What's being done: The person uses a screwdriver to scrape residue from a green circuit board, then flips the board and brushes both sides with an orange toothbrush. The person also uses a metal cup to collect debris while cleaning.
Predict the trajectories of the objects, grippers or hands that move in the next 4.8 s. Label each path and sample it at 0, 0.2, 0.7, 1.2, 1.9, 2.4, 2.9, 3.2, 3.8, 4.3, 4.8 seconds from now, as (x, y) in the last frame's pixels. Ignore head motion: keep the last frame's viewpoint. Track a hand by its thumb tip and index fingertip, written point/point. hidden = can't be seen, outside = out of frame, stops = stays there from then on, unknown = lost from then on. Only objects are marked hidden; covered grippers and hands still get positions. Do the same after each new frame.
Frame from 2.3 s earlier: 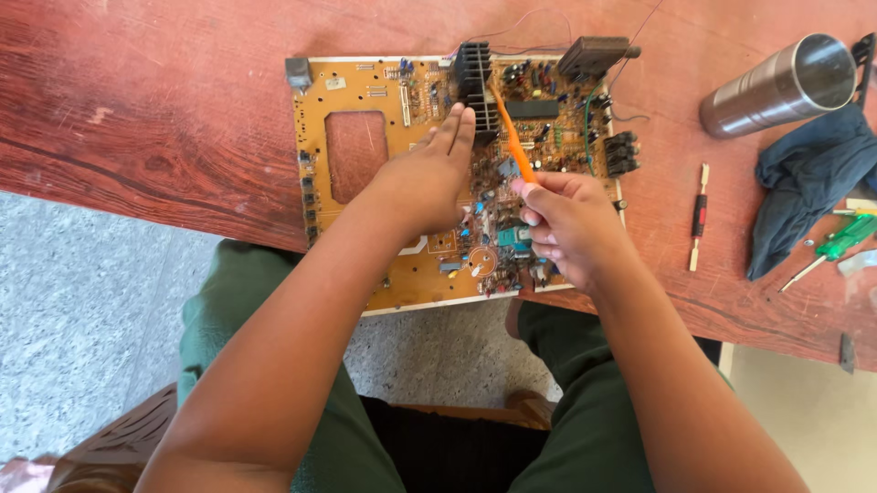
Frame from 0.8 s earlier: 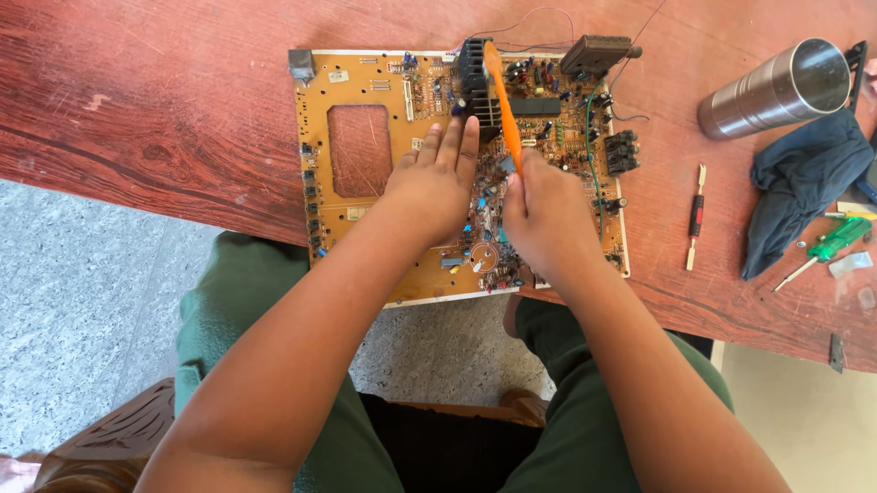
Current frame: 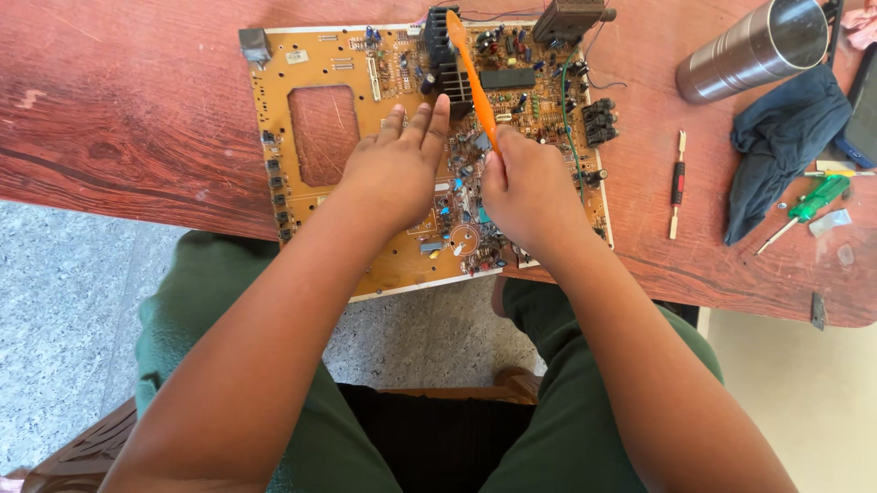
orange and green circuit board: (432, 155) (429, 155) (428, 155) (431, 150) (441, 148) (440, 144) (441, 147) (439, 138) (429, 130) (434, 128) (447, 136)
orange toothbrush: (478, 93) (477, 103) (486, 151) (472, 119) (471, 75) (499, 126) (507, 140) (501, 129) (483, 81) (485, 96) (687, 57)
left hand: (414, 171)/(438, 96) (412, 177)/(438, 97) (417, 183)/(434, 98) (426, 184)/(435, 97) (426, 182)/(451, 92) (419, 194)/(451, 107) (418, 189)/(454, 122) (421, 196)/(454, 126) (420, 193)/(450, 123) (422, 181)/(444, 108) (437, 131)/(367, 46)
right hand: (491, 157)/(495, 152) (495, 165)/(498, 157) (503, 214)/(508, 204) (489, 182)/(496, 181) (478, 122)/(490, 126) (515, 183)/(523, 180) (523, 202)/(533, 199) (515, 191)/(526, 196) (500, 138)/(505, 142) (500, 147)/(513, 151) (652, 106)/(681, 76)

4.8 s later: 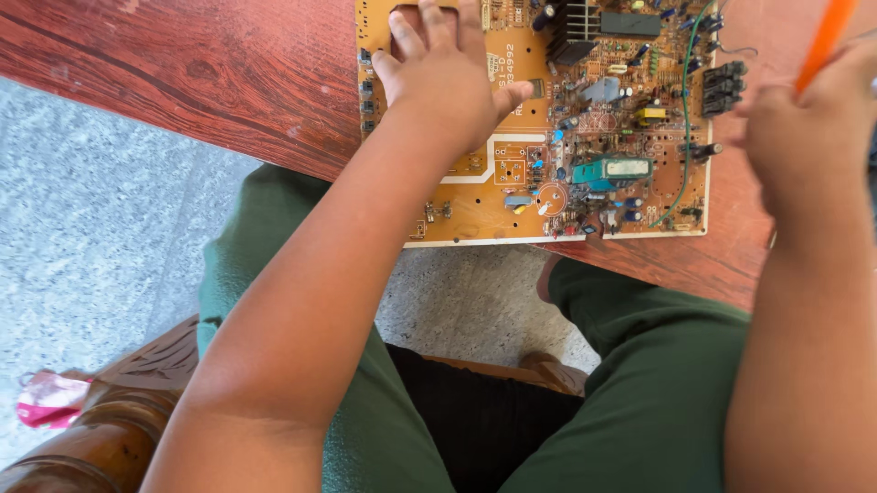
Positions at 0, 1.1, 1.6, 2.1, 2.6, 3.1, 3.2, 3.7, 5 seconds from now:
orange and green circuit board: (534, 96) (545, 86) (540, 134) (587, 109) (559, 131) (525, 103) (523, 109) (523, 111) (549, 121)
orange toothbrush: (829, 34) (761, 85) hidden hidden hidden (745, 97) (740, 93) (768, 224) (670, 347)
left hand: (525, 88)/outside (399, 40)/(386, 16) (360, 54)/(346, 34) (360, 47)/(350, 31) (368, 58)/(368, 36) (346, 49)/outside (345, 45)/outside (346, 50)/outside (491, 59)/(464, 15)
right hand: (772, 88)/(814, 57) (728, 130)/(726, 130) (735, 184)/(734, 172) (695, 140)/(696, 130) (719, 191)/(727, 176) (700, 155)/(705, 154) (713, 152)/(718, 154) (750, 236)/(788, 247) (752, 353)/(727, 322)

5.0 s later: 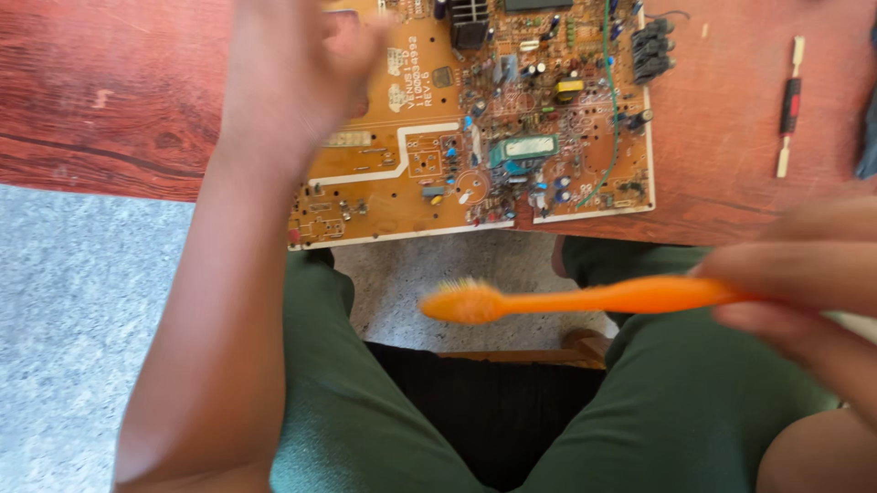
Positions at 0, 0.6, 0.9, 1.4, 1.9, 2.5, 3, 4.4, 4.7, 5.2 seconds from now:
orange and green circuit board: (459, 85) (459, 85) (459, 85) (486, 101) (492, 88) (470, 78) (471, 78) (472, 88) (463, 92) (473, 93)
orange toothbrush: (617, 296) (631, 212) (638, 167) (652, 87) (567, 174) outside outside (505, 53) outside outside
left hand: (379, 38)/(337, 2) (626, 337)/(733, 262) (590, 357)/(722, 278) (454, 237)/(497, 62) (445, 201)/(441, 8) (418, 220)/(422, 58) (416, 218)/(416, 47) (416, 220)/(395, 50) (411, 221)/(393, 57) (417, 207)/(405, 72)
right hand: (704, 288)/(677, 258) (637, 257)/(635, 237) (641, 241)/(645, 219) (701, 132)/(710, 94) (663, 170)/(626, 61) (782, 11)/(773, 26) (651, 38)/(659, 28) (515, 103)/(535, 117) (505, 28)/(526, 37) (531, 44)/(552, 48)

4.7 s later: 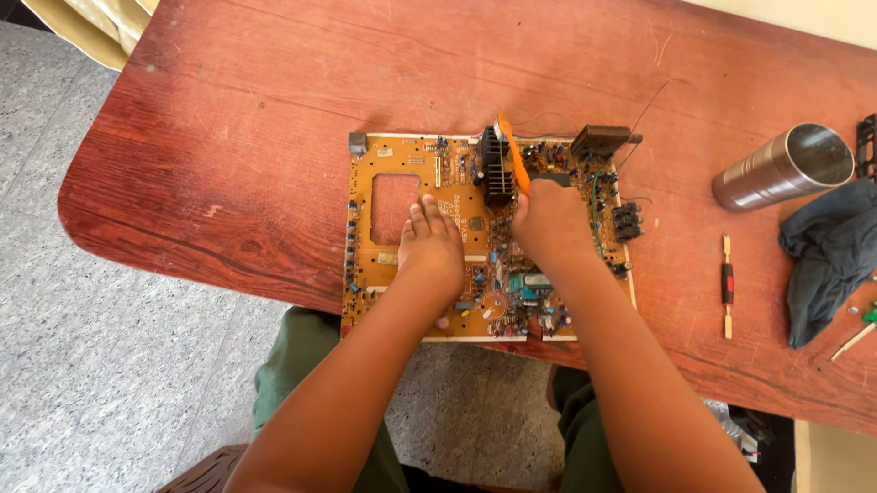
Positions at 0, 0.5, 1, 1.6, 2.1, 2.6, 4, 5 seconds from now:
orange and green circuit board: (486, 233) (493, 234) (505, 227) (500, 227) (500, 229) (505, 227) (492, 229) (502, 221)
orange toothbrush: (518, 164) (533, 177) (555, 191) (611, 200) (588, 198) (596, 191) (619, 166) (622, 151)
left hand: (441, 324)/(441, 206) (447, 313)/(448, 217) (425, 269)/(436, 261) (441, 232)/(440, 230) (440, 225)/(443, 222) (444, 228)/(446, 227) stops
right hand: (521, 198)/(535, 204) (540, 210)/(553, 213) (571, 227)/(573, 226) (631, 234)/(635, 230) (602, 224)/(607, 226) (613, 222)/(616, 225) (624, 192)/(632, 198) (631, 174)/(638, 185)

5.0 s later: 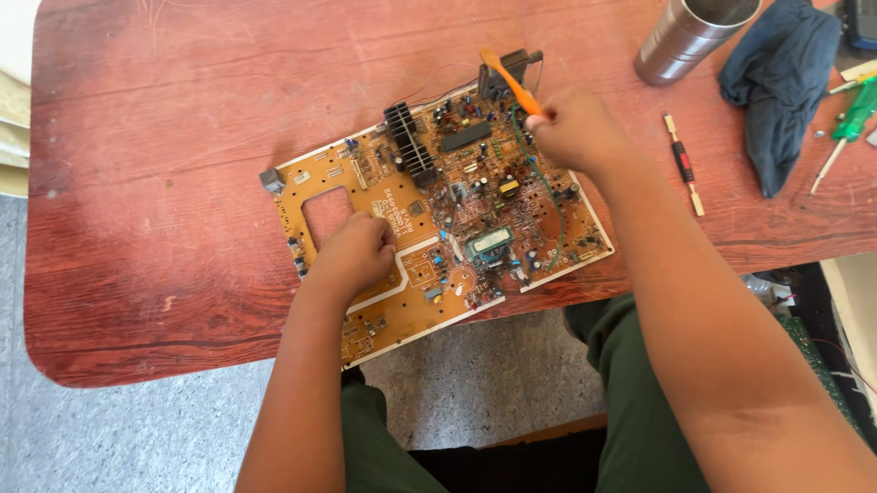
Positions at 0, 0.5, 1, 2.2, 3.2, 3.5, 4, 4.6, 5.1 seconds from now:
orange and green circuit board: (436, 214) (439, 216) (438, 224) (430, 225) (434, 226) (431, 227) (439, 222) (549, 181) (522, 272)
orange toothbrush: (522, 93) (542, 74) (602, 188) (614, 176) (603, 176) (591, 180) (704, 102) outside outside
left hand: (386, 246)/(385, 246) (424, 249)/(418, 227) (512, 267)/(504, 235) (510, 274)/(504, 230) (504, 276)/(505, 234) (499, 274)/(503, 233) (524, 247)/(508, 221) (577, 305)/(525, 241) (569, 358)/(548, 342)
right hand: (539, 114)/(553, 120) (559, 112)/(568, 118) (624, 212)/(637, 210) (623, 206)/(625, 223) (610, 200)/(617, 222) (603, 209)/(613, 228) (681, 146)/(680, 169) (829, 202)/(781, 119) (773, 321)/(801, 285)

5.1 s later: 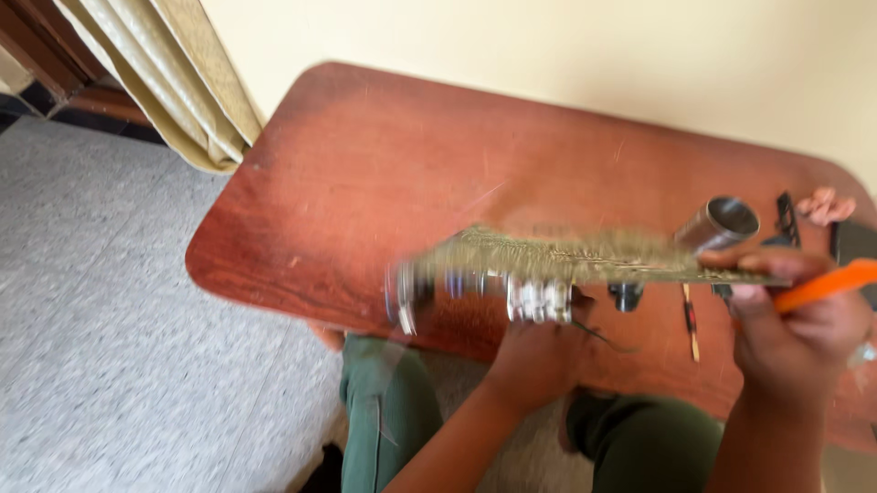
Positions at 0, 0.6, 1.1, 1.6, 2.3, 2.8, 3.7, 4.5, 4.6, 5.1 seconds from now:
orange and green circuit board: (582, 257) (625, 243) (629, 269) (627, 271) (620, 278) (630, 281) (639, 282) (636, 277) (638, 275) (626, 231)
orange toothbrush: (826, 285) (853, 296) (853, 338) (855, 356) (688, 419) (706, 389) (733, 391) (811, 390) (825, 381) (822, 320)
left hand: (590, 345)/(578, 329) (530, 428)/(519, 433) (535, 314)/(501, 238) (534, 312)/(532, 268) (560, 316)/(559, 275) (562, 322)/(563, 283) (579, 324)/(572, 284) (569, 311)/(570, 276) (570, 310)/(571, 272) (551, 249)/(548, 203)
right hand: (740, 282)/(760, 267) (823, 279)/(837, 275) (790, 330)/(812, 329) (760, 364)/(790, 360) (692, 434)/(713, 442) (742, 405)/(745, 403) (765, 394)/(777, 406) (835, 399)/(851, 413) (828, 391)/(846, 405) (805, 314)/(814, 303)

